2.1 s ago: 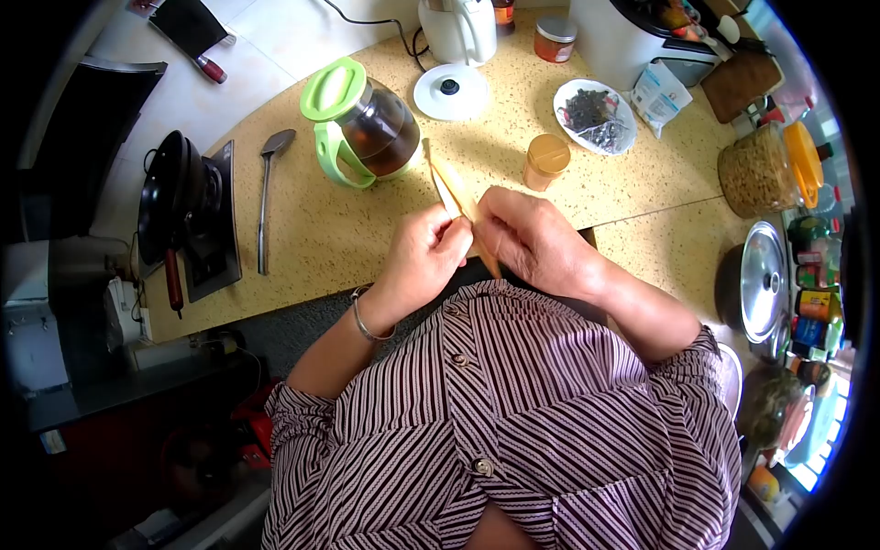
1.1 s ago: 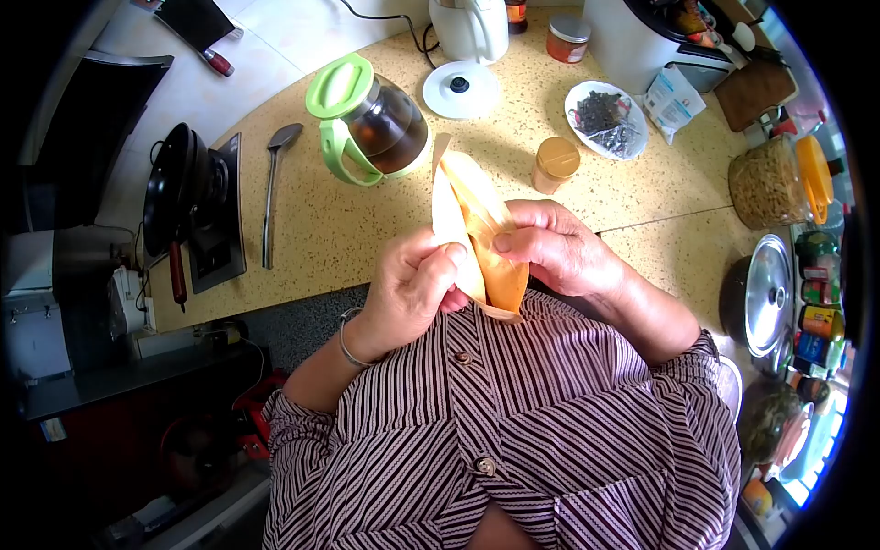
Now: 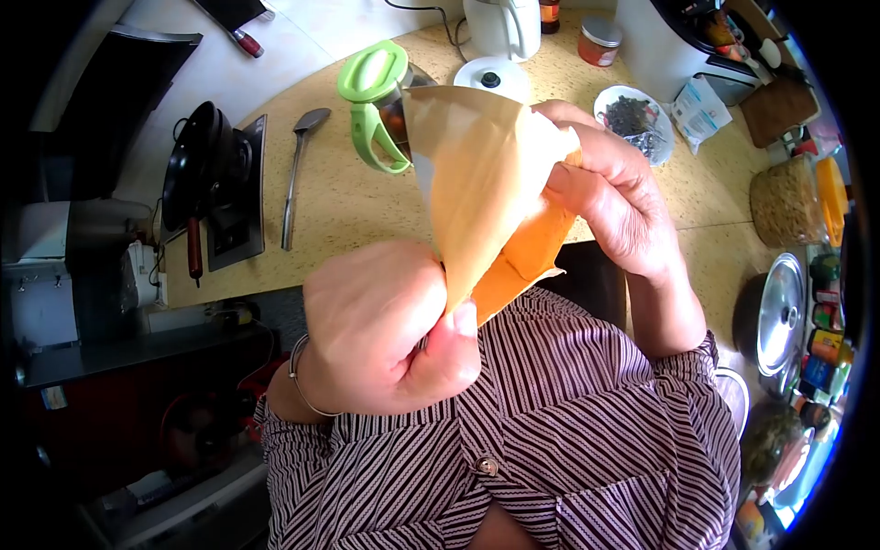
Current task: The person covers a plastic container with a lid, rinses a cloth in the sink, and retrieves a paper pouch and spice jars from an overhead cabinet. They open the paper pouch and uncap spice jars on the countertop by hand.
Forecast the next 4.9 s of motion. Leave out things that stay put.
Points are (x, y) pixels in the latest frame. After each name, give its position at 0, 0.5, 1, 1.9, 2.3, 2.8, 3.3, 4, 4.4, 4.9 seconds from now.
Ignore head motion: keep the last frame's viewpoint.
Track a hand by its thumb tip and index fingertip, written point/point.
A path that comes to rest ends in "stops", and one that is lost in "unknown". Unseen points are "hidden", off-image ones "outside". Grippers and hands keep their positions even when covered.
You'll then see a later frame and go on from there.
brown paper pouch: (488, 199) (457, 199) (492, 209) (475, 212) (494, 176) (461, 200) (457, 202) (447, 201) (465, 197) (474, 197)
left hand: (459, 304)/(426, 316) (459, 362)/(425, 343) (487, 205)/(499, 217) (486, 210)/(481, 210) (470, 180)/(479, 126) (498, 251)/(513, 207) (486, 249)/(499, 205) (500, 229)/(507, 184) (511, 214)/(515, 171) (548, 185)/(559, 141)
right hand: (556, 182)/(519, 168) (531, 178)/(484, 173) (508, 216)/(508, 206) (513, 212)/(522, 208) (548, 171)/(555, 168) (537, 244)/(542, 226) (702, 518)/(693, 500) unknown

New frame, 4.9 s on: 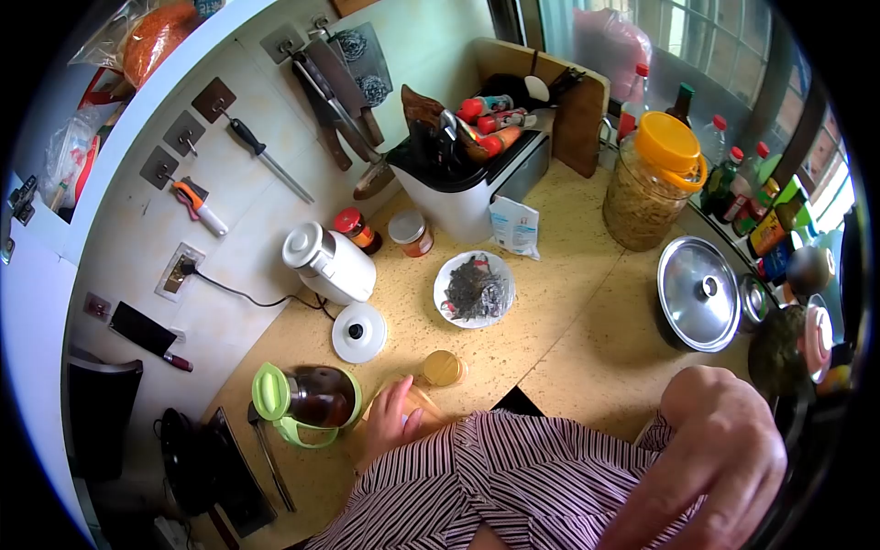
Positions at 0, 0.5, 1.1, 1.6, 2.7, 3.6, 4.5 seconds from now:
red-capped spice jar with orange label: (499, 142) (499, 142) (503, 113) (492, 182) (418, 319) (411, 342) (405, 328)
left hand: (421, 412)/(409, 377) (421, 383)/(413, 349) (416, 379)/(405, 350) (421, 344)/(400, 293) (413, 382)/(361, 333) (453, 386)/(381, 362) (386, 349)/(347, 314)
right hand: outside (529, 139)/(521, 123) (502, 117)/(500, 105) (550, 136)/(508, 124) (485, 286)/(435, 197) (440, 308)/(385, 223) (402, 334)/(387, 313)

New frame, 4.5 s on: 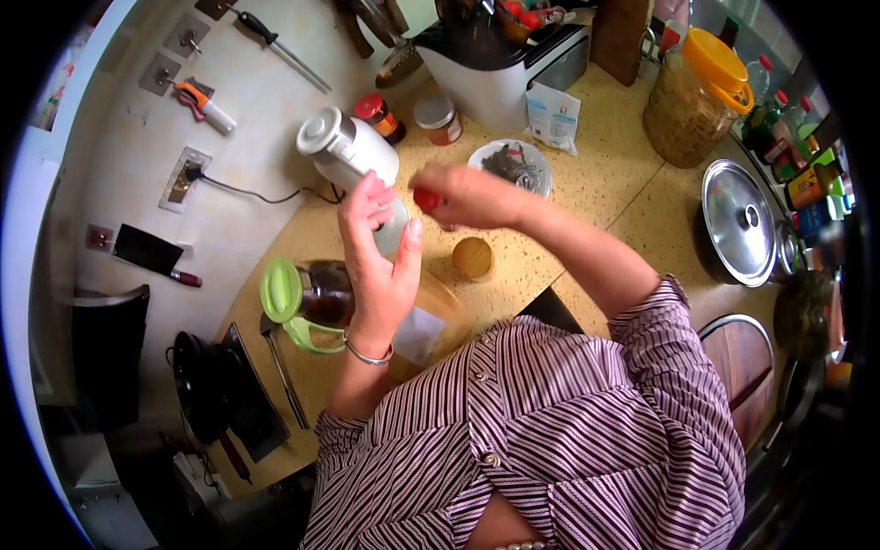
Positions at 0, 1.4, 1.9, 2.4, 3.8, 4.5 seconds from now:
red-capped spice jar with red label: hidden (518, 3) outside (455, 113) (348, 310) (349, 307)
left hand: (416, 222)/(370, 176) (420, 195)/(397, 158) (450, 180)/(419, 130) (482, 213)/(417, 123) (476, 335)/(325, 221) (457, 378)/(336, 212)
right hand: (431, 215)/(415, 192) (536, 17)/(534, 11) outside (518, 60)/(485, 50) (419, 106)/(371, 86) (410, 107)/(385, 93)

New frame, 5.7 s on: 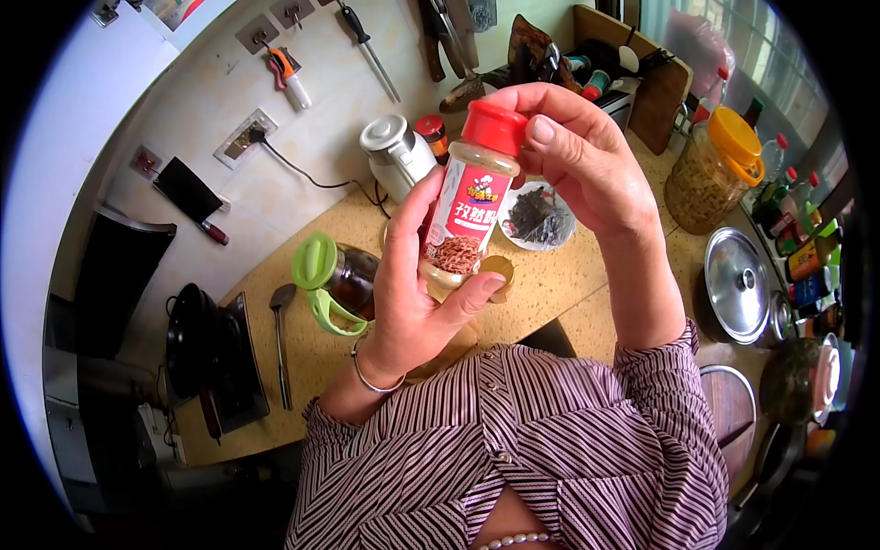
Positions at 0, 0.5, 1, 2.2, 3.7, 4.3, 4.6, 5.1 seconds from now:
red-capped spice jar with red label: (472, 197) (463, 208) (462, 206) (519, 185) (506, 182) (502, 173) (541, 192) (554, 199)
red-capped white pepper jar with teal and pink label: (597, 84) (597, 84) (597, 84) (597, 84) (597, 84) (598, 76) (601, 75) (639, 100)
left hand: (503, 284)/(431, 179) (430, 269)/(442, 186) (389, 235)/(460, 196) (525, 240)/(487, 169) (539, 208)/(525, 168) (523, 194)/(511, 161) (558, 218)/(559, 172) (574, 233)/(576, 180)
right hand: (529, 121)/(489, 105) (544, 135)/(489, 117) (536, 133)/(496, 118) (542, 216)/(538, 128) (640, 121)/(632, 95) (590, 98)/(590, 96) (589, 85)/(588, 83) (679, 89)/(656, 83)

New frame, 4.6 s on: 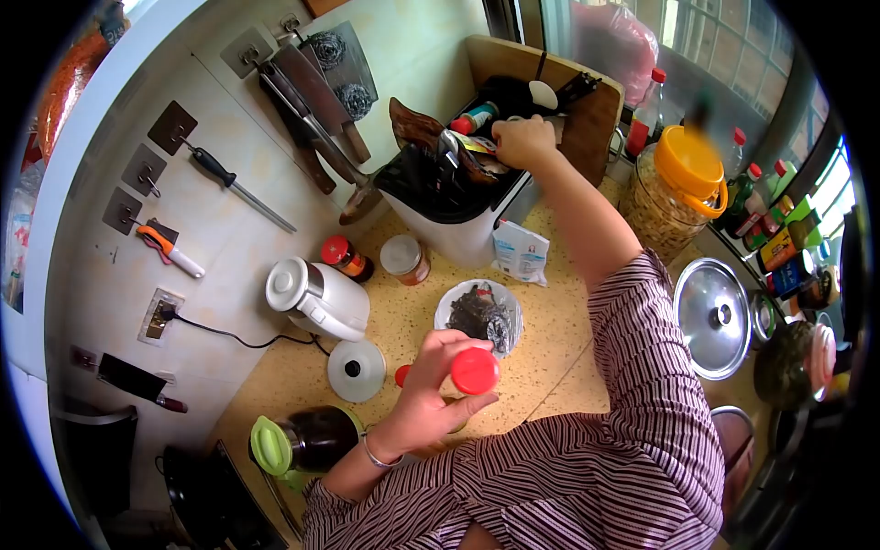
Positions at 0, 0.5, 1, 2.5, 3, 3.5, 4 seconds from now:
red-capped spice jar with red label: (467, 374) (480, 397) (461, 458) (408, 480) (387, 450) (470, 401) (521, 123)
red-capped white pepper jar with teal and pink label: (514, 126) (577, 210) (502, 373) (498, 397) (473, 394) stops
left hand: (494, 396)/(485, 344) (511, 431)/(505, 367) (499, 505)/(485, 428) (445, 502)/(411, 486) (425, 487)/(392, 434) (488, 428)/(465, 381) (461, 392)/(447, 341)
right hand: (503, 146)/(500, 141) (637, 184)/(601, 171) (605, 315)/(527, 296) (519, 406)/(501, 380) (473, 408)/(461, 383) (487, 439)/(475, 395) (515, 119)/(530, 101)

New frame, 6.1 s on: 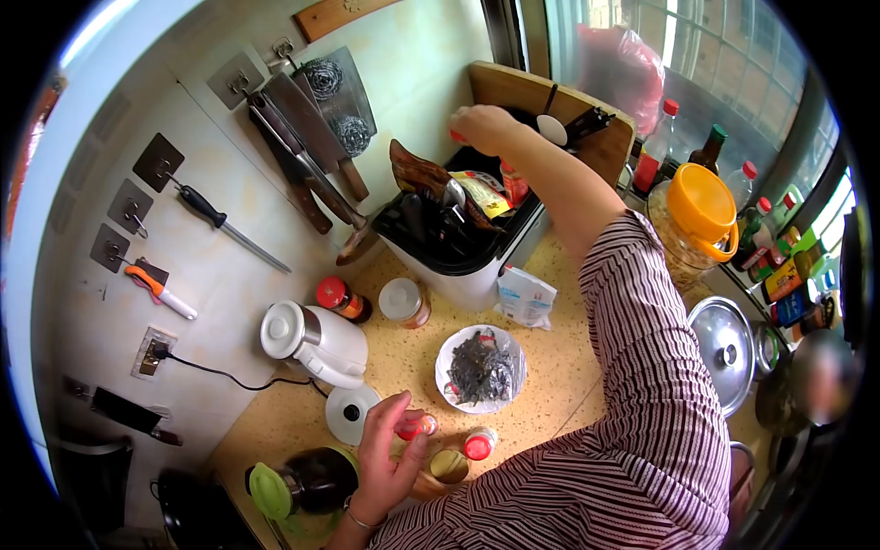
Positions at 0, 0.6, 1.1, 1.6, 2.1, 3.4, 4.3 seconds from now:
red-capped spice jar with teal and white label: (467, 135) (512, 289) outside outside outside outside outside
left hand: (423, 435)/(406, 396) (425, 486)/(361, 421) outside/(358, 522) outside outside outside outside
right hand: (468, 136)/(460, 134) (612, 249)/(554, 155) outside/(439, 462) outside/(345, 518) outside outside outside

